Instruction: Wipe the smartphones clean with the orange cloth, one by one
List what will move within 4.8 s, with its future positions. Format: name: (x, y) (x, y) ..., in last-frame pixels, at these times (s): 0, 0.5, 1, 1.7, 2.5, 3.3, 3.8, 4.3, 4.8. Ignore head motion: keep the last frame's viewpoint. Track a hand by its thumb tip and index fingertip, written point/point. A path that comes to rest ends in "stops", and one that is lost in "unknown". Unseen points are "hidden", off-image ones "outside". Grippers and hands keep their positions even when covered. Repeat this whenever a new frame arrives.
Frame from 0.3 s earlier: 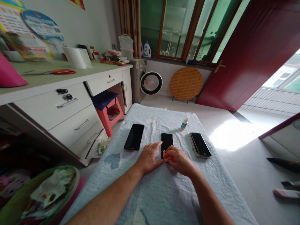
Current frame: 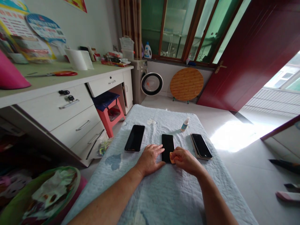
orange cloth: (172, 157) (171, 142) (163, 159) (171, 142) (171, 141) (163, 138) (172, 135) (166, 135) (161, 135)
left hand: (165, 164)/(166, 150) (166, 164)/(166, 148) (166, 162)/(163, 142) (166, 163)/(168, 153) (165, 164)/(168, 157) stops
right hand: (176, 159)/(172, 162) (173, 144)/(168, 141) (167, 159)/(160, 161) (174, 145)/(168, 141) (175, 144)/(169, 140) (164, 140)/(160, 139) (174, 137)/(170, 137) (168, 135)/(164, 135) (164, 136)/(158, 136)

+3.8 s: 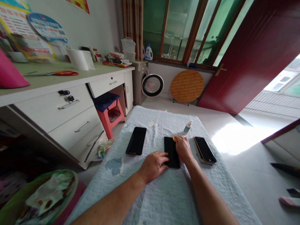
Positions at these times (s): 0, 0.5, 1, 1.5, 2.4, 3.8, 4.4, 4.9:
orange cloth: (175, 138) (168, 137) (163, 138) (175, 139) (166, 153) (176, 159) (170, 155) (176, 153)
left hand: (168, 168)/(171, 161) (168, 168)/(171, 161) (168, 168)/(172, 161) (168, 169)/(171, 161) (170, 165)/(167, 154) (169, 168)/(169, 155) stops
right hand: (177, 140)/(172, 140) (171, 138)/(166, 137) (167, 139)/(160, 139) (177, 141)/(172, 141) (170, 158)/(165, 162) (180, 161)/(177, 161) (174, 157)/(169, 157) (179, 155)/(176, 151)

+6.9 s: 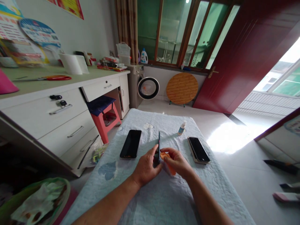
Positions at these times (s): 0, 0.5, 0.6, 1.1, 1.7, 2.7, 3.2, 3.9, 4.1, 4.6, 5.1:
teal-backed smartphone: (159, 149) (161, 149) (161, 149) (160, 151) (160, 152) (165, 154) stops
orange cloth: (168, 162) (169, 161) (169, 161) (171, 160) (170, 160) (166, 156) (168, 145) (159, 139) (159, 139) (168, 142) (168, 160)
left hand: (161, 164)/(159, 145) (161, 164)/(159, 146) (161, 165)/(159, 146) (161, 168)/(161, 151) (161, 168)/(160, 150) (167, 170)/(164, 158) stops
right hand: (162, 157)/(160, 152) (165, 156)/(163, 153) (165, 156)/(163, 154) (169, 156)/(165, 152) (167, 154)/(166, 152) (169, 159)/(163, 156) (171, 146)/(167, 145) (160, 138)/(158, 139) (162, 139)/(158, 139) (170, 142)/(167, 143) (171, 159)/(166, 161)

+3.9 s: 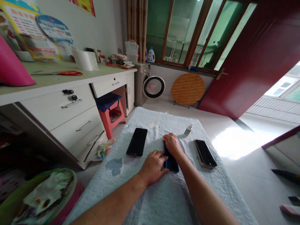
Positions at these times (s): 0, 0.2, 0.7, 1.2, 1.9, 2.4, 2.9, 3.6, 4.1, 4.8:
orange cloth: (164, 139) (164, 139) (173, 142) (174, 161) (173, 144) (168, 139) (166, 138) (173, 146) (178, 151) (180, 163)
right hand: (166, 138)/(163, 139) (168, 139)/(164, 139) (175, 143)/(172, 143) (176, 161)/(171, 162) (175, 144)/(171, 144) (171, 138)/(167, 139) (168, 138)/(166, 139) (177, 141)/(176, 143) (179, 151)/(177, 152) (181, 162)/(180, 164)

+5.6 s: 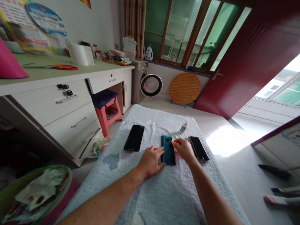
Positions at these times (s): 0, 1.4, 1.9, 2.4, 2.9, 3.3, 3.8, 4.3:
orange cloth: (174, 144) (173, 165) (162, 163) (173, 164) (168, 157) (164, 147) (162, 139) hidden
left hand: (165, 165)/(167, 153) (161, 157)/(167, 153) (163, 158)/(167, 153) (159, 157)/(166, 152) (165, 164)/(164, 143) (164, 163)/(161, 140) stops
right hand: (175, 143)/(174, 144) (177, 166)/(172, 169) (163, 163)/(161, 167) (177, 167)/(173, 169) (171, 159)/(165, 159) (161, 154)/(161, 156) (163, 139)/(161, 141) (162, 150)/(160, 153)

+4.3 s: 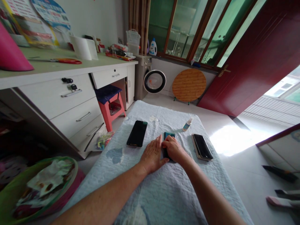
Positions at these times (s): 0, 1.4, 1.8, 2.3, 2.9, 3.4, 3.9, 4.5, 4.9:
orange cloth: hidden hidden hidden (170, 151) (173, 143) (166, 156) (177, 159) (172, 146) (173, 150)
left hand: (166, 160)/(163, 136) (166, 159)/(163, 137) (165, 157)/(162, 136) (168, 161)/(167, 143) (170, 162)/(169, 147) stops
right hand: (165, 147)/(163, 150) (165, 141)/(163, 144) (165, 155)/(163, 158) (173, 153)/(167, 152) (175, 145)/(172, 144) (169, 157)/(165, 159) (180, 160)/(175, 162) (174, 147)/(169, 148) (176, 151)/(171, 151)

